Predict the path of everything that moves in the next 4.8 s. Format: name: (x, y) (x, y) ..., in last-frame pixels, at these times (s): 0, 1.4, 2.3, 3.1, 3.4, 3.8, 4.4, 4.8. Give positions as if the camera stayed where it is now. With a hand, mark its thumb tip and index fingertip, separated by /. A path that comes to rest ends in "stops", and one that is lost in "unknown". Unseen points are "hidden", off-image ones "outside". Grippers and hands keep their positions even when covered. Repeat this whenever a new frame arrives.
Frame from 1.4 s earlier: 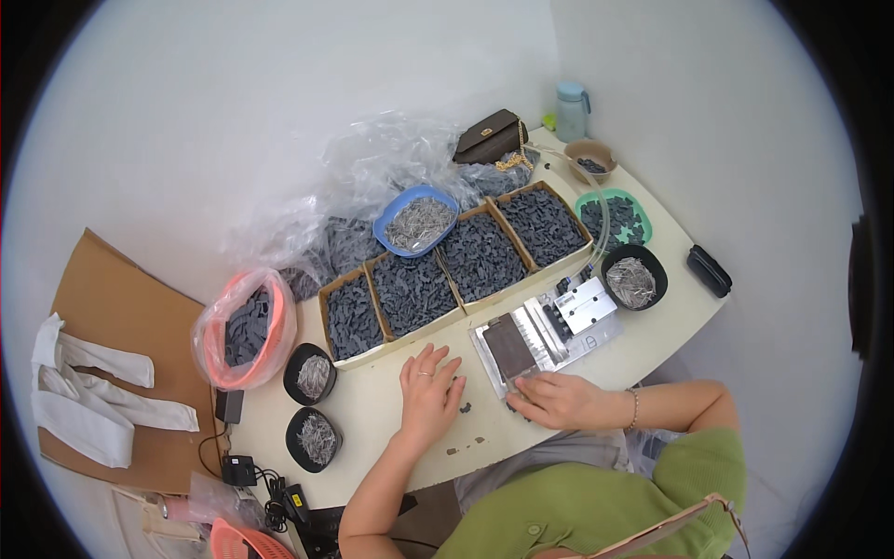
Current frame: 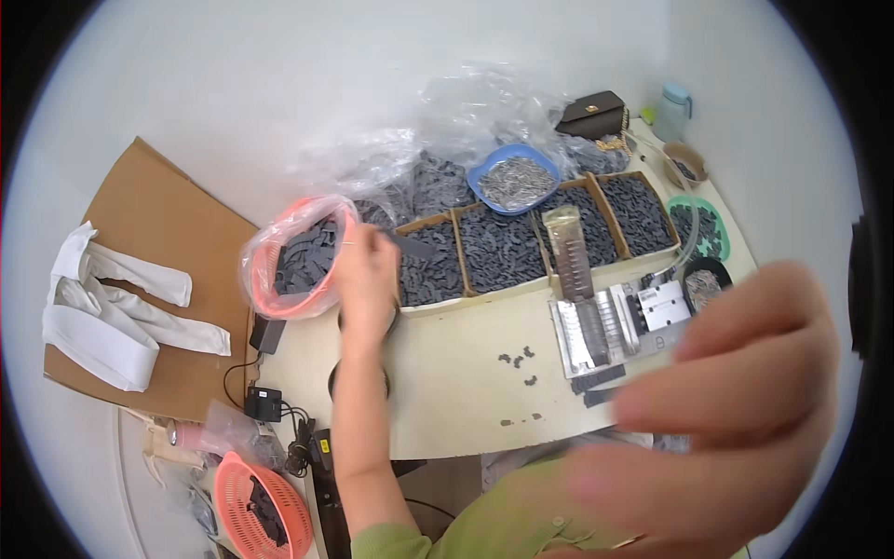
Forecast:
clear plastic bag of grey parts: hidden (662, 457) (718, 479) (721, 483) (725, 479) (734, 471) (727, 490) (713, 497)
left hand: (393, 234)/(387, 231) (618, 474)/(645, 447) (666, 470)/(674, 463) (666, 476)/(676, 470) (666, 486)/(677, 482) (672, 494)/(683, 489) (674, 487)/(687, 470) (669, 490)/(687, 464)
right hand: (575, 519)/(630, 496) (670, 481)/(672, 481) (677, 489)/(687, 485) (682, 476)/(691, 472) (669, 492)/(677, 491) (684, 457)/(693, 450) (676, 489)/(691, 476) (676, 516)/(681, 505)

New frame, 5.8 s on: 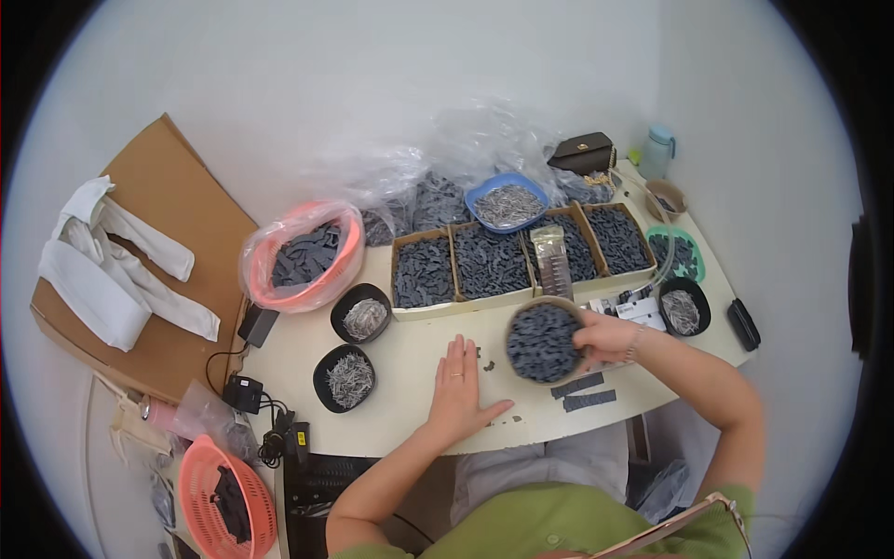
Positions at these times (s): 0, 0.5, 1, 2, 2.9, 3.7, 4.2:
brown paper bowl: (546, 341) (482, 319) (455, 315) (685, 554) hidden (664, 492) (648, 526)
clear plastic bag of grey parts: (659, 489) (659, 489) (659, 489) (659, 489) (651, 514) (635, 511) (642, 513)
heap of small grey plastic links: (543, 342) (483, 332) (475, 357) (466, 347) stops
left hand: (507, 402)/(474, 343) (511, 380)/(447, 320) (495, 383)/(431, 328) (638, 550)/(725, 404) (608, 485)/(619, 471) (597, 497)/(603, 486) (613, 539)/(635, 518)
right hand: (576, 347)/(549, 313) (509, 309)/(479, 283) (487, 317)/(451, 290) (705, 550)/(704, 537) (652, 519)/(656, 525) (642, 504)/(646, 505) (640, 537)/(651, 525)

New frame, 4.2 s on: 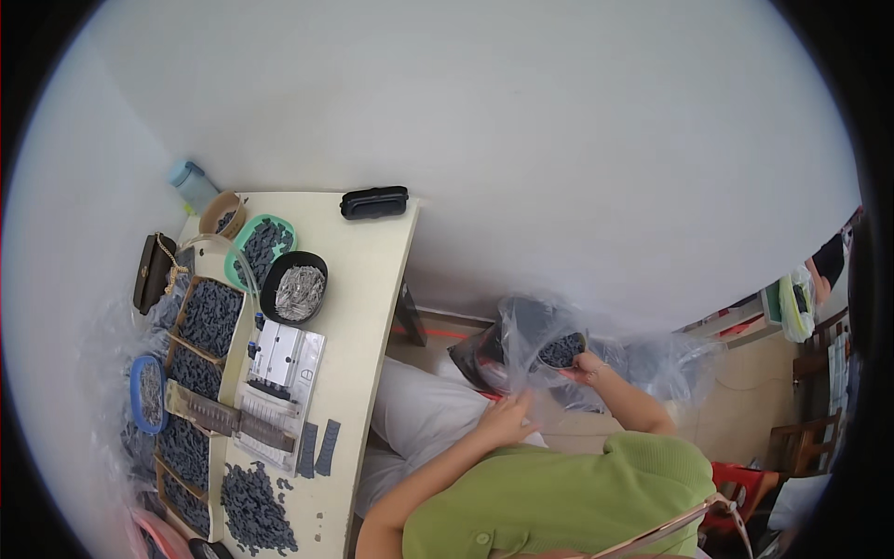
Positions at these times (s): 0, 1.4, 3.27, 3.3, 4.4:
brown paper bowl: (562, 351) (281, 460) (201, 504) (201, 504) (597, 339)
clear plastic bag of grey parts: (542, 356) (417, 499) stops
left hand: (538, 425)/(530, 390) (257, 523)/(250, 511) (313, 509)/(309, 507) (316, 509)/(311, 507) (312, 495)/(309, 487)
right hand: (569, 364)/(562, 346) (297, 451)/(270, 444) (211, 480)/(179, 495) (212, 481)/(179, 496) (599, 323)/(576, 314)

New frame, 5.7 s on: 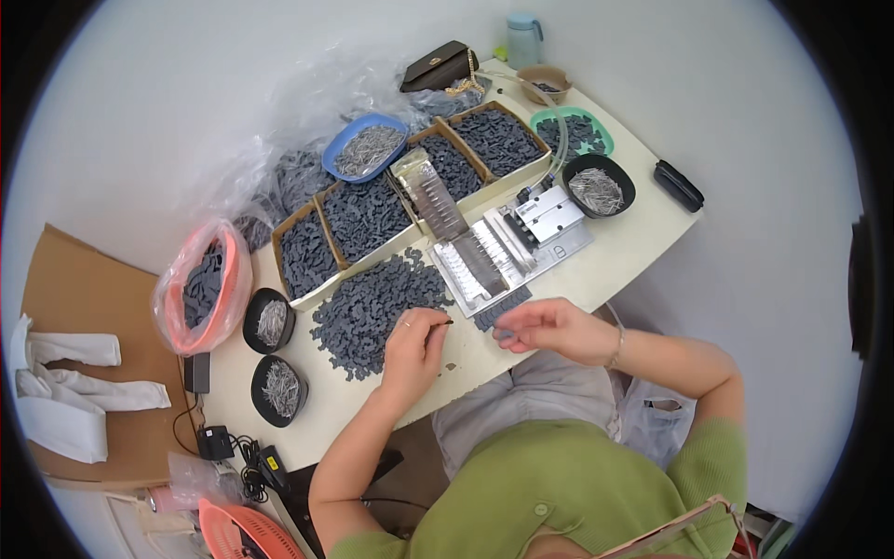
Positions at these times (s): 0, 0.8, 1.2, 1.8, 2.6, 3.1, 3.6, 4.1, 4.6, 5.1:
left hand: (442, 327)/(443, 319) (416, 332)/(394, 316) (537, 419)/(553, 383) (517, 404)/(522, 364) (317, 272)/(313, 259) (325, 225)/(321, 215) (310, 262)/(314, 253) (311, 256)/(310, 248) (475, 306)/(472, 295) (403, 280)/(404, 266)
right hand: (521, 342)/(497, 328) (430, 335)/(405, 320) (539, 82)/(537, 70) (501, 128)/(488, 127) (508, 148)/(502, 141) (481, 152)/(476, 142) (501, 141)/(497, 137) (491, 223)/(473, 214) (489, 277)/(470, 265) (502, 303)/(484, 291)

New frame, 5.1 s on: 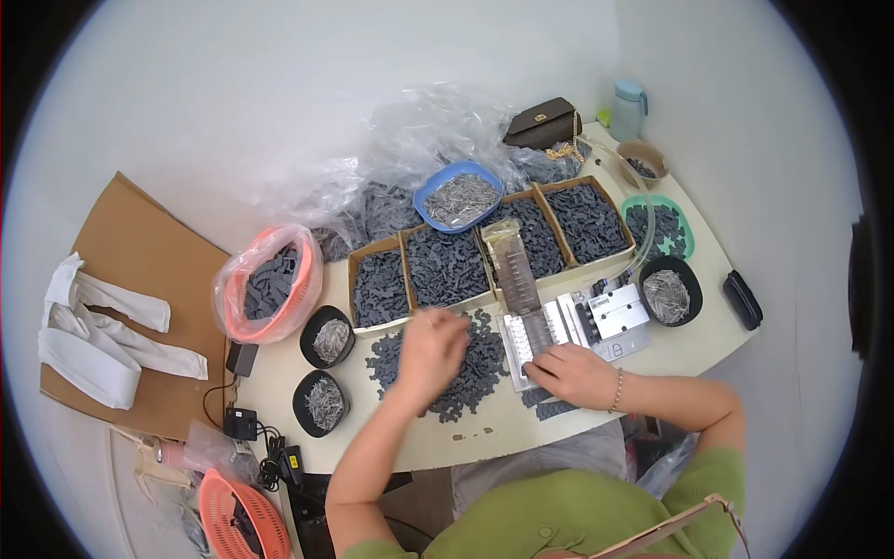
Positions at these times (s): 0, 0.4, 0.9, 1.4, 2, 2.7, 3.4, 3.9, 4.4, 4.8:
left hand: (464, 339)/(468, 327) (450, 266)/(445, 261) (448, 282)/(458, 258) (449, 276)/(464, 260) (470, 283)/(489, 268) (463, 288)/(488, 279) (476, 316)/(474, 306) (497, 365)/(500, 359) (522, 391)/(533, 368) (481, 360)/(485, 344)
right hand: (549, 383)/(536, 368) (551, 340)/(535, 336) (520, 225)/(511, 220) (518, 250)/(505, 235) (477, 228)/(479, 245) (487, 215)/(509, 229) (540, 261)/(529, 261) (543, 276)/(531, 269) (537, 350)/(535, 343) (538, 376)/(528, 364)

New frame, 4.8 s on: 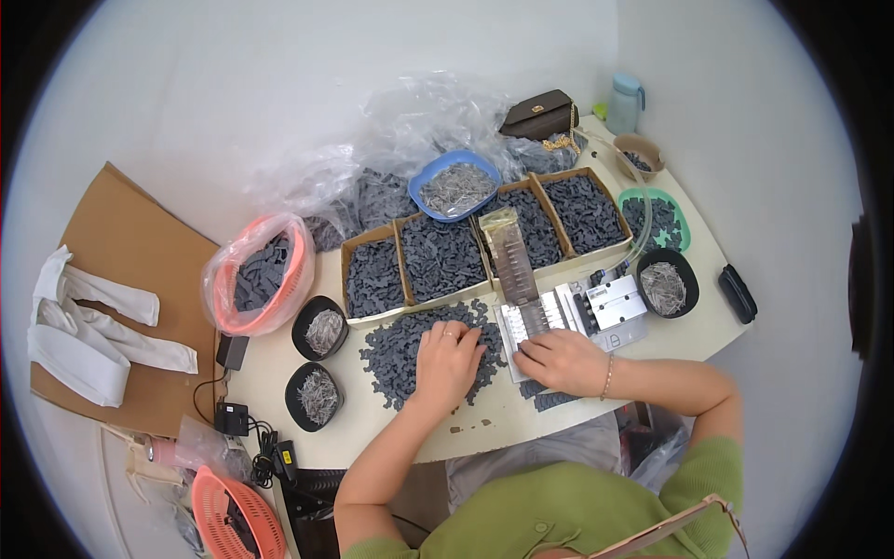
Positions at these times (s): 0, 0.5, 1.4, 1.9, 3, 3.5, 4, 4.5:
left hand: (478, 350)/(483, 334) (462, 337)/(469, 329) (467, 333)/(467, 323) (494, 334)/(493, 328) (512, 323)/(515, 313) (516, 354)/(520, 327) (517, 358)/(518, 331) (517, 355)/(519, 322)
right hand: (536, 367)/(526, 354) (514, 330)/(510, 326) (529, 341)/(518, 330) (503, 316)/(507, 311) (544, 310)/(542, 302) (526, 319)/(525, 311) (524, 334)/(517, 321) (653, 219)/(654, 214)

